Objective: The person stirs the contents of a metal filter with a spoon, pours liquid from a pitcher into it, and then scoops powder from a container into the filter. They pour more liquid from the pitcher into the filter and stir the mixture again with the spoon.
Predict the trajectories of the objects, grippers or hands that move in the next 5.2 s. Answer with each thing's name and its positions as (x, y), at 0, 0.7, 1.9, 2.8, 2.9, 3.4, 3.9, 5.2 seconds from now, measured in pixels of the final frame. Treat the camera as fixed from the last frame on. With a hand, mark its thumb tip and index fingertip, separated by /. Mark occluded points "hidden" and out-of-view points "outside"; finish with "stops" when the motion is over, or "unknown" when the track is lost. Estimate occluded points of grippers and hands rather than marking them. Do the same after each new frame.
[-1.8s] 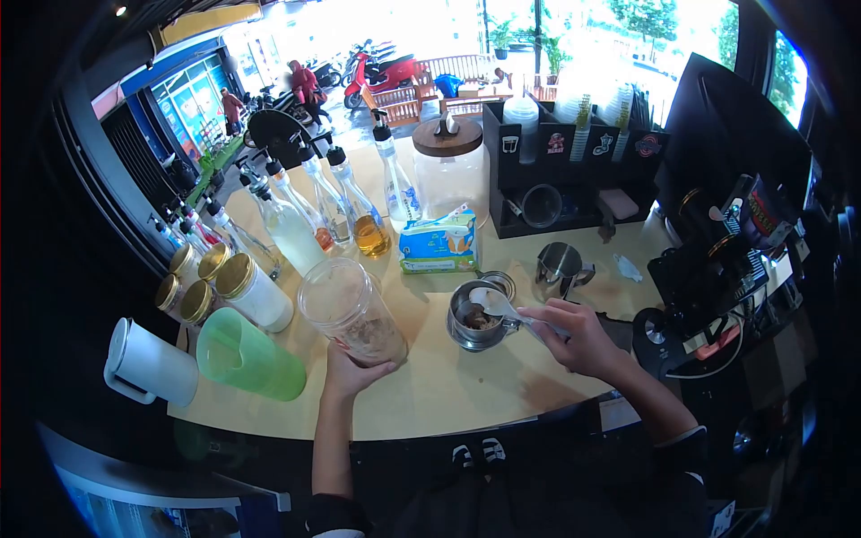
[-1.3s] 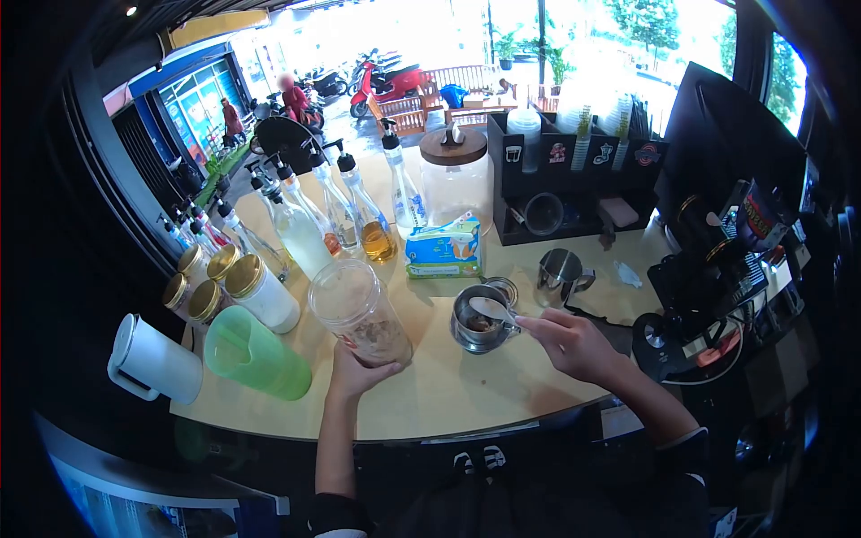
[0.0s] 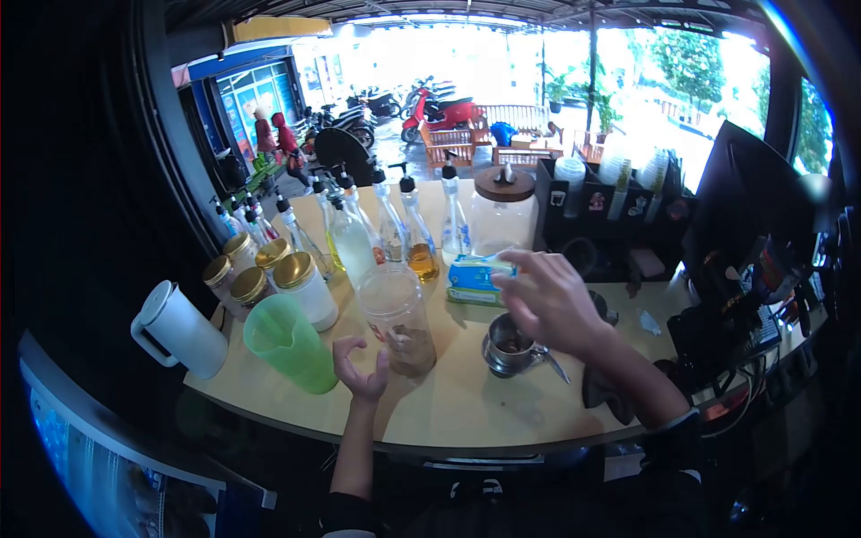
small steel pitcher: hidden (583, 318) (552, 304) (542, 306) (542, 306) (542, 306) (542, 302) (538, 293)
left hand: (385, 347)/(357, 333) (505, 351)/(500, 305) (518, 366)/(510, 324) stops
right hand: (511, 295)/(503, 280) (610, 313)/(607, 316) (561, 279)/(583, 285) (550, 283)/(572, 286) (550, 283)/(571, 286) (549, 283)/(572, 285) (551, 280)/(574, 283) (542, 271)/(567, 273)

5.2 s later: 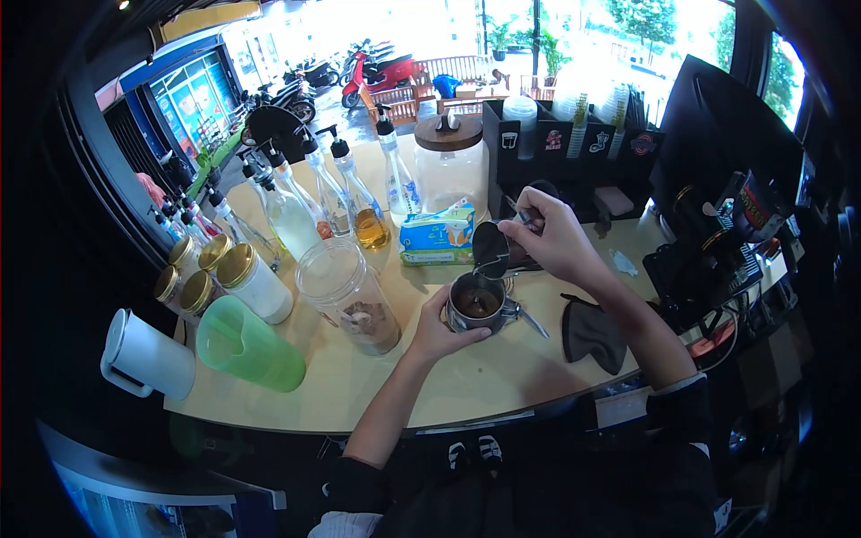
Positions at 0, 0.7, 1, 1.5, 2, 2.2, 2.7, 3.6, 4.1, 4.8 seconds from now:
small steel pitcher: (499, 250) (520, 265) (518, 255) (534, 247) (542, 259) stops
metal spoon: (531, 323) (531, 323) (531, 323) (531, 323) (531, 323) (531, 323) (522, 305) (496, 273) (491, 292) (479, 301)
right hand: (501, 222)/(530, 222) (524, 238)/(548, 236) (519, 229)/(547, 228) (546, 218)/(560, 227) (561, 238)/(566, 246) (566, 250)/(574, 243) (526, 314)/(530, 308) (523, 293)/(519, 289) (522, 297)/(517, 293) (500, 323)/(494, 310)

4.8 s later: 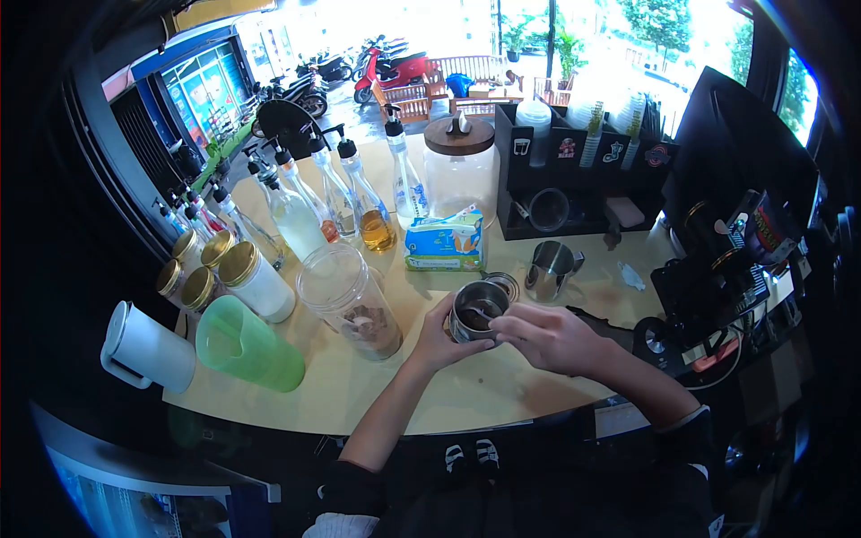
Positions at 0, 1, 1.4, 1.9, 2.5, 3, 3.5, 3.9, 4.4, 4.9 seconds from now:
metal spoon: (483, 316) (492, 312) (498, 307) (504, 306) (503, 304) stops
left hand: (493, 342)/(479, 292) (493, 342)/(480, 292) (492, 341)/(479, 291) (492, 342)/(480, 291) (502, 334)/(467, 281) (481, 340)/(482, 267) (514, 334)/(458, 272) (495, 337)/(463, 269) (487, 332)/(458, 263) unknown
right hand: (503, 339)/(497, 326) (513, 337)/(507, 324) (517, 325)/(510, 313) (517, 309)/(516, 302) (518, 319)/(518, 308) (517, 312)/(518, 302) (514, 318)/(509, 308) (516, 319)/(513, 306) (521, 317)/(516, 307) (519, 306)/(513, 297)

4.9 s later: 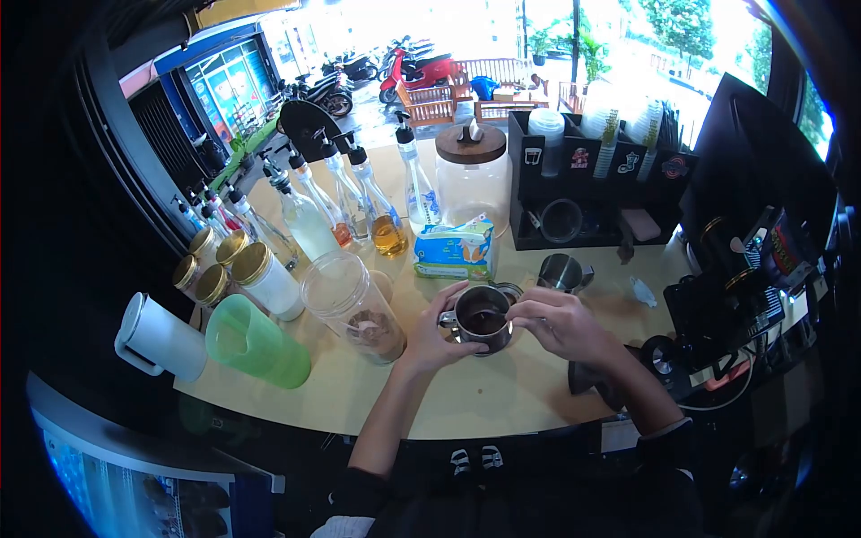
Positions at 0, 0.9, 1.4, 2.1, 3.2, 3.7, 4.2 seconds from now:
right hand: (515, 322)/(510, 313) (500, 333)/(501, 321) (503, 339)/(500, 324) (511, 327)/(509, 314) (511, 318)/(511, 306) (509, 325)/(509, 314) (516, 342)/(516, 329)

